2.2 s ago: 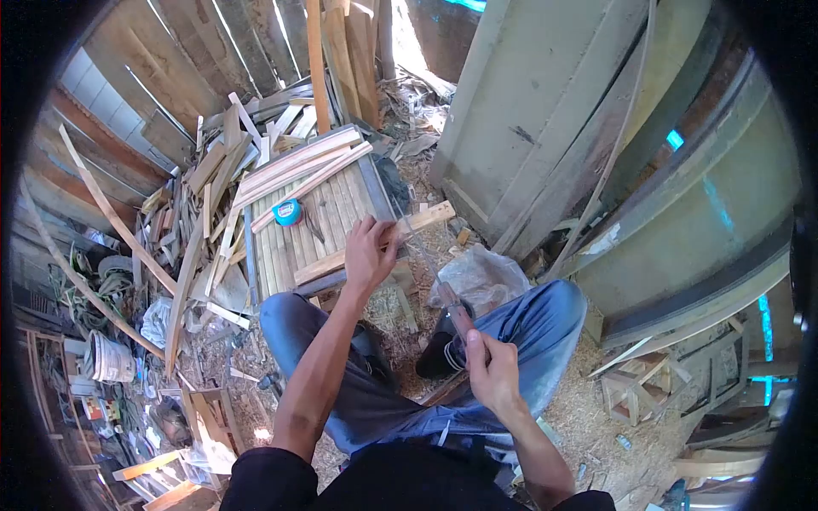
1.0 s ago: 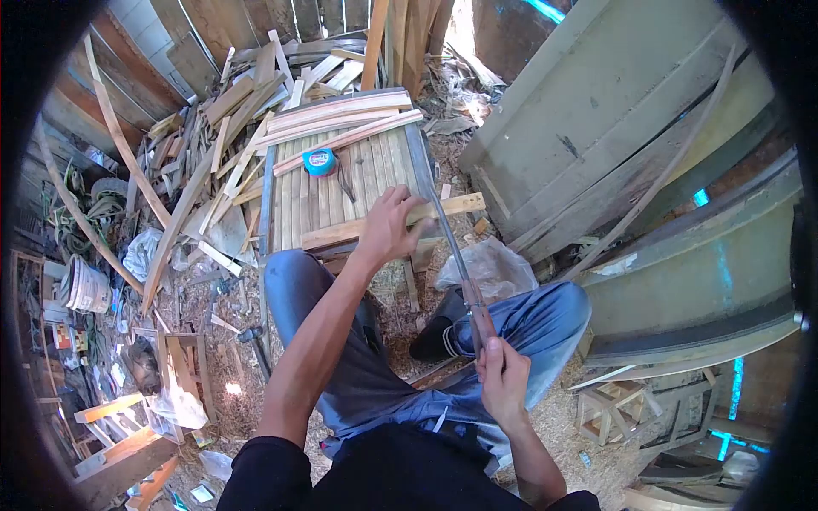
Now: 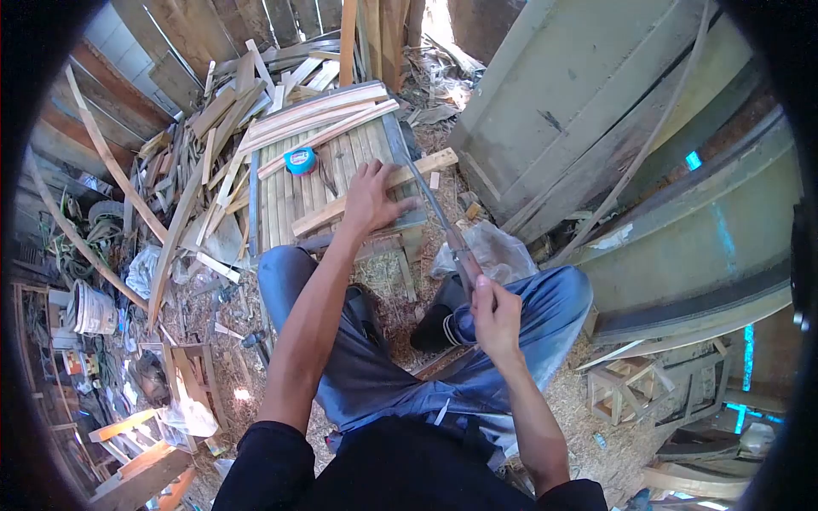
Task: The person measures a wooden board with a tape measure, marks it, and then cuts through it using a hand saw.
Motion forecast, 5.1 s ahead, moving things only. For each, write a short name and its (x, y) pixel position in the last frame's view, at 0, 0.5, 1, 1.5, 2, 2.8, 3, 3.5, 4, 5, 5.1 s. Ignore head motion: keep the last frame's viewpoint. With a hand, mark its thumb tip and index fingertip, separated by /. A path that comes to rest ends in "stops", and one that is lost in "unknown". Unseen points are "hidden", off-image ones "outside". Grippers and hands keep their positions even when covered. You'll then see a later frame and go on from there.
hand saw with wooden handle: (451, 233) (453, 267) (452, 260) (451, 266) (452, 271) (431, 221) (444, 254) (449, 267) (443, 253) (430, 188) (440, 196)
short light wooden board: (376, 192) (383, 208) (383, 209) (383, 208) (383, 208) (382, 209) (381, 211) (378, 210) (381, 212) (387, 205) (387, 205)
left hand: (413, 199)/(395, 170) (406, 198)/(401, 190) (414, 204)/(404, 193) (411, 201)/(401, 190) (413, 201)/(403, 189) (410, 203)/(400, 192) (412, 204)/(400, 194) (413, 203)/(401, 191) (410, 212)/(402, 194) (414, 205)/(410, 188) (415, 205)/(413, 189)
right hand: (482, 277)/(477, 302) (479, 317)/(475, 344) (481, 312)/(477, 341) (475, 317)/(469, 339) (475, 318)/(467, 336) (453, 265)/(450, 282) (464, 306)/(456, 305) (472, 319)/(466, 345) (465, 307)/(462, 324) (449, 208)/(454, 240) (462, 236)/(458, 258)

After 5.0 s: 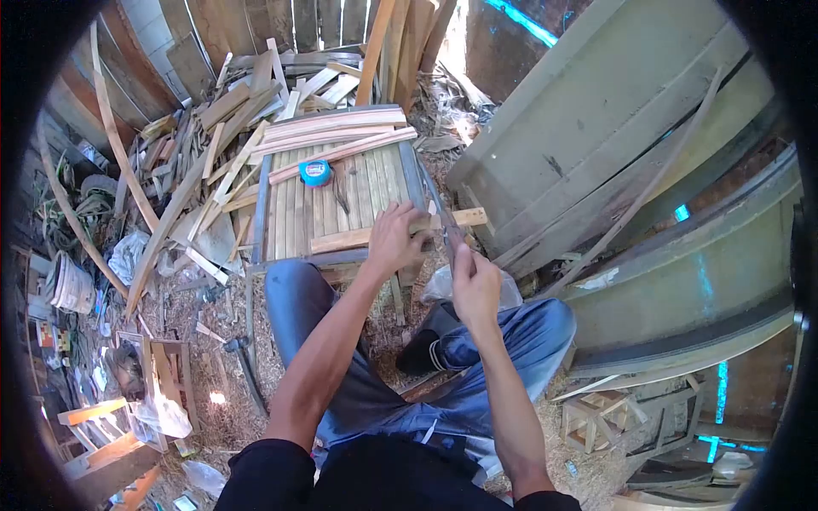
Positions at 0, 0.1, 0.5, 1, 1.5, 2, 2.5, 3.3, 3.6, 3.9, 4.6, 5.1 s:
hand saw with wooden handle: (447, 222) (451, 229) (457, 236) (463, 248) (460, 238) (467, 252) (472, 255) (470, 254) (469, 253) (464, 252) (459, 249) (456, 239)
right hand: (464, 243)/(463, 273) (468, 269)/(460, 289) (481, 279)/(466, 308) (482, 292)/(474, 319) (477, 284)/(470, 312) (486, 295)/(477, 322) (492, 300)/(482, 328) (490, 300)/(480, 327) (487, 300)/(479, 328) (483, 298)/(475, 326) (476, 296)/(468, 314) (474, 284)/(466, 307)

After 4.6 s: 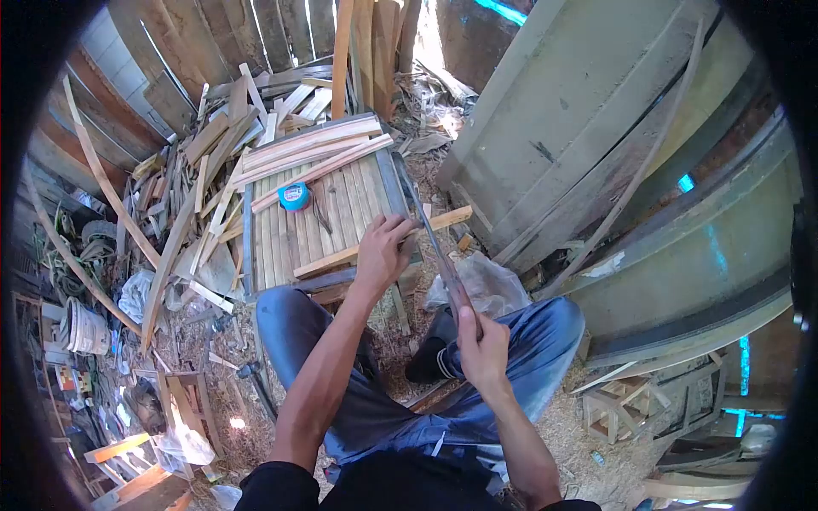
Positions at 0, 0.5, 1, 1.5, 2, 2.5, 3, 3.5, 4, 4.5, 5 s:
hand saw with wooden handle: (442, 259) (437, 249) (455, 297) (466, 245) (453, 255) (447, 263) (436, 249) (435, 242) (441, 264) (430, 276) (432, 264)
left hand: (411, 240)/(416, 227) (413, 243)/(416, 229) (410, 243)/(413, 230) (408, 241)/(412, 224) (411, 235)/(407, 215) (414, 244)/(411, 225) (417, 243)/(408, 227) (411, 246)/(405, 228) (412, 246)/(408, 227) (406, 257)/(401, 236) (411, 266)/(402, 231)
right hand: (464, 308)/(460, 325) (460, 295)/(458, 319) (473, 349)/(469, 362) (490, 292)/(483, 323) (480, 305)/(473, 321) (469, 308)/(466, 334) (460, 305)/(456, 322) (455, 276)/(452, 299) (459, 305)/(458, 327) (443, 317)/(444, 337) (454, 310)/(453, 330)

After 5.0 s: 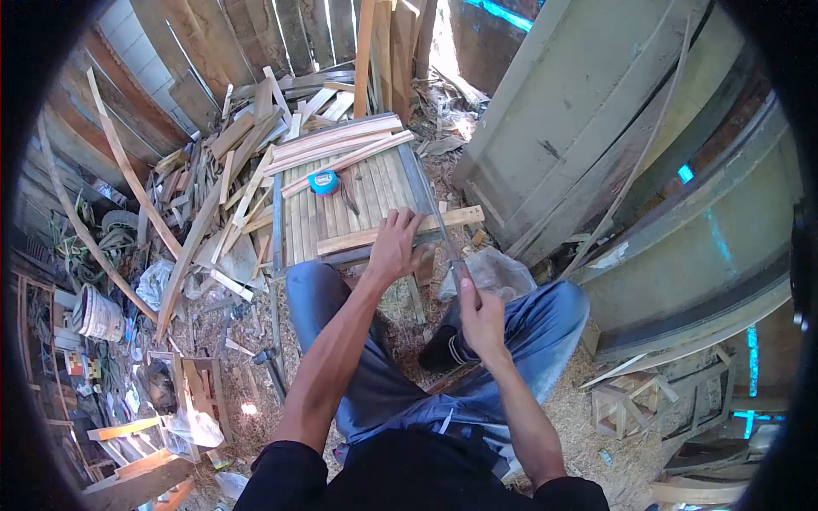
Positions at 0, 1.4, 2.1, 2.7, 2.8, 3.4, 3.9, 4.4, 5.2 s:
hand saw with wooden handle: (447, 240) (452, 270) (453, 261) (439, 235) (441, 241) (442, 237) (431, 225) (439, 232) (438, 237)
left hand: (428, 247)/(420, 215) (422, 228)/(417, 219) (420, 223)/(415, 212) (422, 228)/(414, 216) (422, 225)/(414, 214) (415, 220)/(411, 208) (413, 224)/(410, 212) (421, 225)/(411, 211) (421, 229)/(412, 215)
right hand: (466, 280)/(466, 303) (467, 304)/(464, 330) (471, 299)/(467, 310) (451, 266)/(451, 294) (451, 277)/(450, 288) (455, 271)/(454, 289) (443, 245)/(445, 262) (452, 265)/(448, 287) (447, 269)/(445, 288)

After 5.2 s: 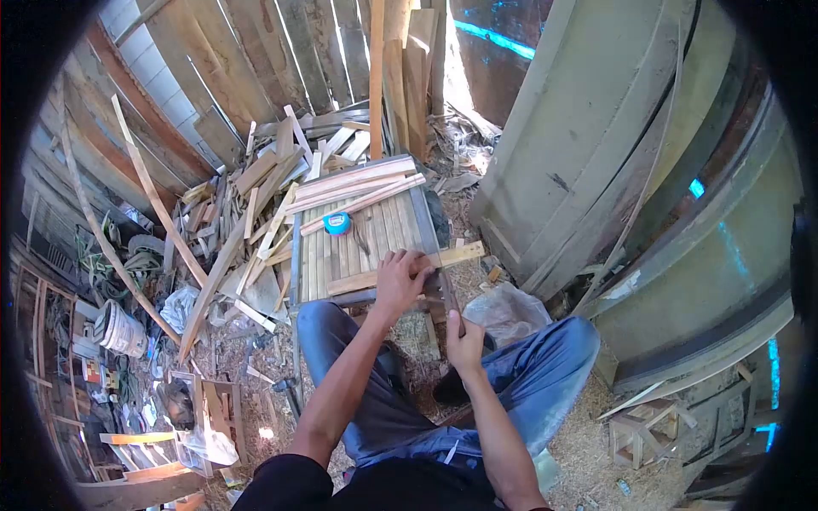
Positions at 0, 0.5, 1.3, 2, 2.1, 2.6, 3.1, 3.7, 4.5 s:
hand saw with wooden handle: (445, 277) (446, 264) (455, 274) (461, 291) (464, 291) (456, 305) (463, 286) (463, 273) (457, 284)
right hand: (453, 308)/(453, 326) (460, 295)/(457, 315) (468, 311)/(470, 329) (471, 332)/(467, 357) (472, 334)/(468, 358) (466, 348)/(469, 362) (480, 320)/(474, 341) (480, 311)/(477, 334) (475, 326)/(469, 346)

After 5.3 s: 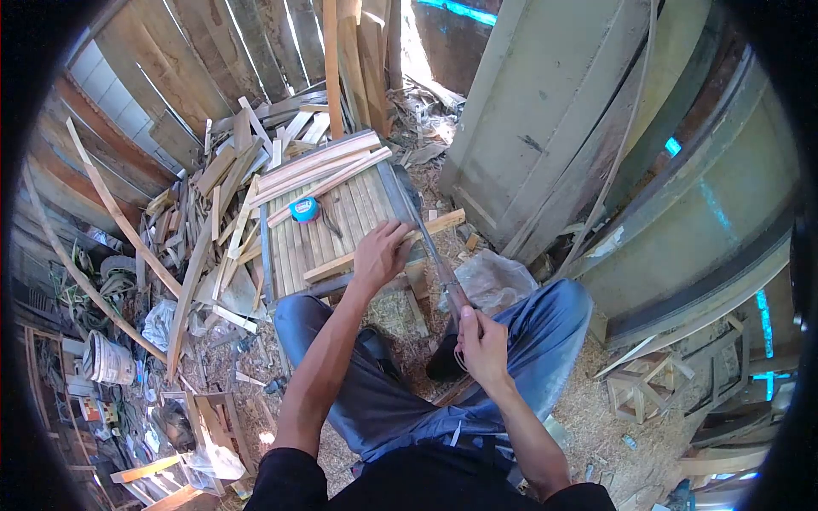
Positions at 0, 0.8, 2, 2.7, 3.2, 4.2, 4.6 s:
hand saw with wooden handle: (438, 262) (433, 257) (423, 238) (421, 234) (465, 287) (449, 278) (444, 277)
right hand: (465, 310)/(461, 329) (451, 300)/(453, 317) (444, 273)/(444, 287) (439, 264)/(440, 284) (496, 339)/(491, 366) (475, 320)/(472, 345) (468, 319)/(467, 341)

